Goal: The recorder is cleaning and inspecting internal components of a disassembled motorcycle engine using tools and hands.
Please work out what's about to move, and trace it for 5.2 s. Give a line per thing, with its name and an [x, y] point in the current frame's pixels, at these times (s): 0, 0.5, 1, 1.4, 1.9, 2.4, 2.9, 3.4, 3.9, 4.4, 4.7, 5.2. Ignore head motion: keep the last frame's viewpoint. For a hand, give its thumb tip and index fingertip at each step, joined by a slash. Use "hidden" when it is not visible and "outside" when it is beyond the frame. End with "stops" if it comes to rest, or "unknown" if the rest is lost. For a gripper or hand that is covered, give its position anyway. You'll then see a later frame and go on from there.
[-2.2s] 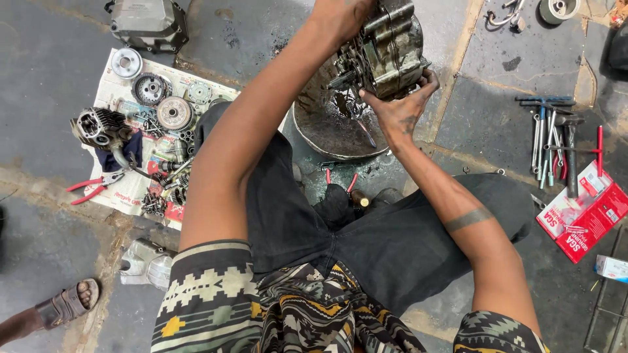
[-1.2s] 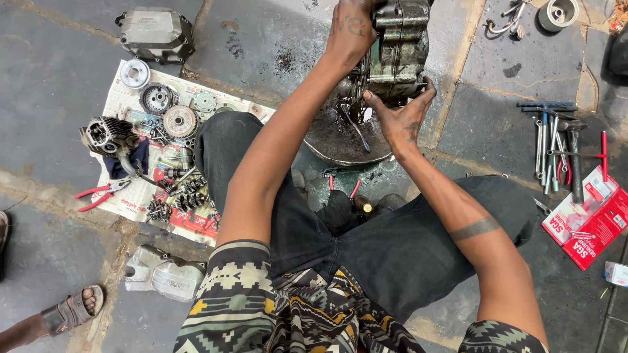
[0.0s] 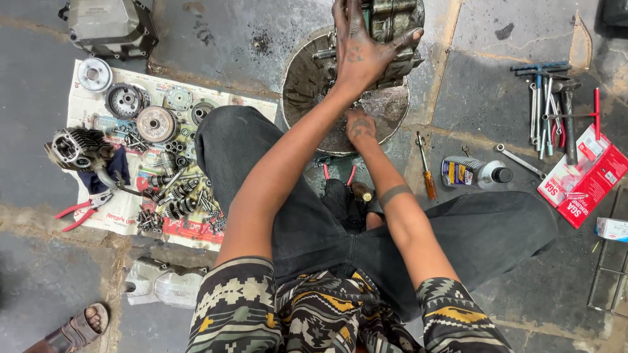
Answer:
greasy metal engine crankcase: [385, 37] [387, 39] [388, 35] [390, 25] [387, 13] [392, 20] [395, 19] [398, 26] [400, 19] stops
blue toothbrush: [354, 117] [352, 117] [417, 118] [439, 106] [398, 43] [407, 45] [417, 31] [414, 47] [426, 32] [418, 45] [415, 47] [424, 34]
left hand: [415, 36]/outside [398, 44]/outside [412, 67]/outside [410, 62]/outside [395, 40]/outside [399, 45]/outside [408, 48]/outside [415, 51]/outside [417, 51]/outside [417, 51]/outside [417, 56]/outside [414, 47]/outside
right hand: [349, 120]/[348, 113] [359, 129]/[363, 125] [408, 141]/[419, 120] [428, 120]/[442, 96] [399, 79]/[399, 47] [400, 86]/[406, 52] [400, 83]/[408, 50] [398, 90]/[407, 59] [400, 88]/[413, 52] [398, 91]/[411, 55] [400, 90]/[410, 59] [407, 78]/[418, 46]

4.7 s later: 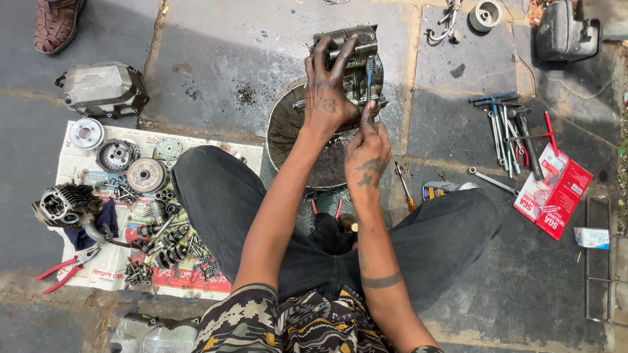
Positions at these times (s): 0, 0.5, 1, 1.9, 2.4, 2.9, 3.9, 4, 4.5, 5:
greasy metal engine crankcase: [351, 69] [352, 69] [348, 71] [345, 72] [345, 73] [351, 72] [355, 74] [353, 71] [370, 86] [350, 87]
blue toothbrush: [369, 90] [378, 77] [364, 95] [371, 101] [371, 104] [377, 115] [385, 100] [375, 102] [371, 114] [425, 105]
left hand: [376, 98]/[355, 39] [372, 91]/[354, 37] [369, 97]/[348, 38] [339, 79]/[339, 34] [344, 83]/[337, 33] [343, 88]/[353, 32] [353, 112]/[364, 40] [358, 115]/[360, 42] [351, 124]/[384, 53] [330, 126]/[340, 51]
right hand: [367, 127]/[370, 101] [371, 116]/[375, 90] [366, 131]/[366, 104] [375, 135]/[370, 110] [378, 136]/[376, 111] [381, 143]/[380, 120] [364, 119]/[367, 110] [349, 122]/[352, 116] [342, 126]/[349, 127] [384, 115]/[386, 118]

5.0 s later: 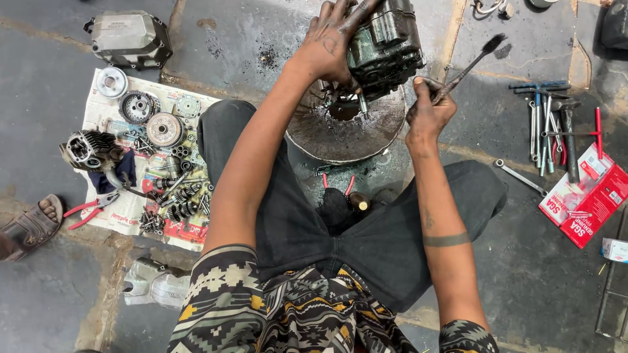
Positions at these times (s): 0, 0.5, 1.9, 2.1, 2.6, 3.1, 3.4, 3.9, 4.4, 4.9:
greasy metal engine crankcase: [381, 45] [394, 50] [383, 51] [380, 55] [372, 45] [367, 39] [366, 41] [371, 43] stops
blue toothbrush: [461, 75] [391, 113] [412, 97] [405, 121] [406, 126] [408, 132] [380, 107] [359, 102] [359, 101] [373, 104]
left hand: [353, 89]/[375, 1] [369, 83]/[373, 3] [359, 99]/[340, 18] [350, 93]/[339, 17] [355, 101]/[334, 9] [361, 101]/[330, 6] [359, 103]/[330, 9] [348, 96]/[332, 11] [349, 98]/[336, 13] [356, 100]/[333, 12]
right hand: [414, 82]/[415, 86] [401, 91]/[376, 107] [393, 102]/[387, 118] [401, 125]/[401, 126] [368, 131]/[369, 132] [408, 145]/[412, 142] [384, 127]/[389, 113] [368, 121]/[364, 105] [374, 122]/[366, 108] [387, 117]/[375, 104]

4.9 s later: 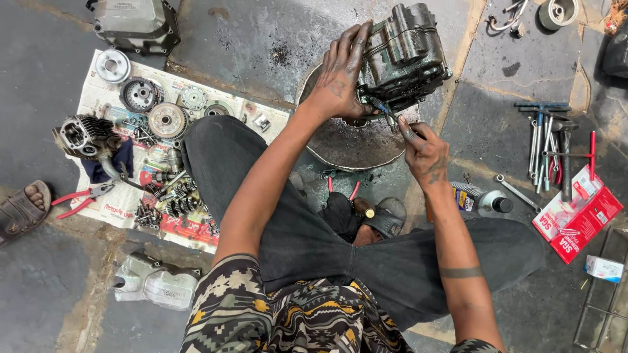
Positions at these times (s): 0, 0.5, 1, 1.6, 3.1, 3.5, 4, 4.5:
greasy metal engine crankcase: [402, 57] [410, 70] [412, 62] [413, 65] [418, 63] [413, 63] [407, 67] [411, 73]
blue toothbrush: [394, 119] [391, 122] [390, 115] [401, 122] hidden [439, 155] [414, 87] [435, 87]
left hand: [377, 113]/[366, 23] [373, 113]/[378, 31] [376, 111]/[383, 27] [407, 106]/[391, 25] [410, 110]/[414, 37] [423, 102]/[404, 32] [421, 96]/[400, 33] [422, 95]/[402, 37]
right hand: [407, 132]/[397, 119] [409, 136]/[399, 119] [407, 133]/[397, 119] [413, 145]/[404, 124] [381, 144]/[380, 140] [438, 169]/[445, 157] [445, 98]/[431, 90] [473, 89]/[451, 84]

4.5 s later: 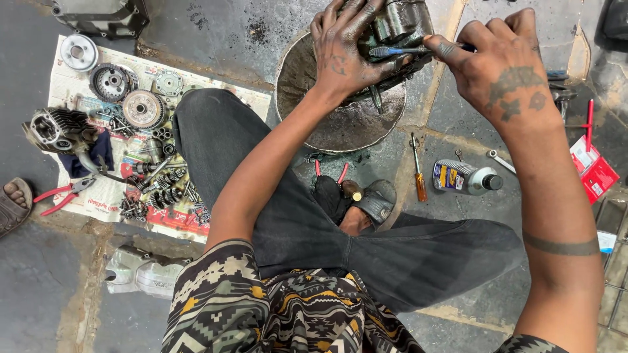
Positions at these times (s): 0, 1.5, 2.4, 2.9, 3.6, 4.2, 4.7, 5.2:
greasy metal engine crankcase: [392, 39] [391, 25] [396, 27] [404, 30] stops
blue toothbrush: [418, 50] [437, 43] [433, 44] [448, 46] [473, 38] [474, 41] [460, 22] [458, 50]
left hand: [404, 63]/outside [412, 67]/outside [418, 65]/outside [424, 70]/[409, 1] [423, 71]/[412, 4] stops
right hand: [457, 51]/[434, 46] [470, 49]/[444, 36] [444, 52]/[445, 33] [456, 55]/[462, 38] [475, 45]/[482, 36] [481, 50]/[489, 38] [467, 28]/[473, 25] [461, 56]/[468, 48]

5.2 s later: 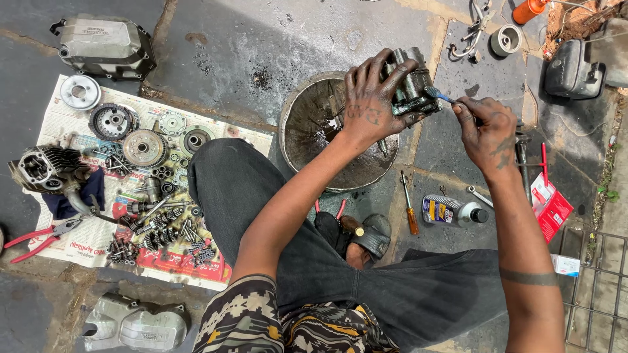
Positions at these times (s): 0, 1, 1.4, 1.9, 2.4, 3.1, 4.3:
greasy metal engine crankcase: [404, 84] [404, 90] [407, 90] [403, 90] [406, 94] [394, 109] [384, 113]
blue toothbrush: [451, 101] [436, 105] [456, 106] [439, 94] [442, 106] [356, 184] [425, 128]
left hand: [421, 120]/[414, 64] [420, 122]/[410, 67] [417, 122]/[410, 68] [420, 123]/[405, 65] [416, 124]/[406, 67] [392, 127]/[398, 70] [402, 128]/[404, 70]
right hand: [455, 106]/[459, 99] [440, 113]/[448, 103] [458, 113]/[466, 106] [443, 101]/[446, 95] [446, 114]/[449, 106] [359, 192]/[359, 185] [421, 151]/[426, 131]

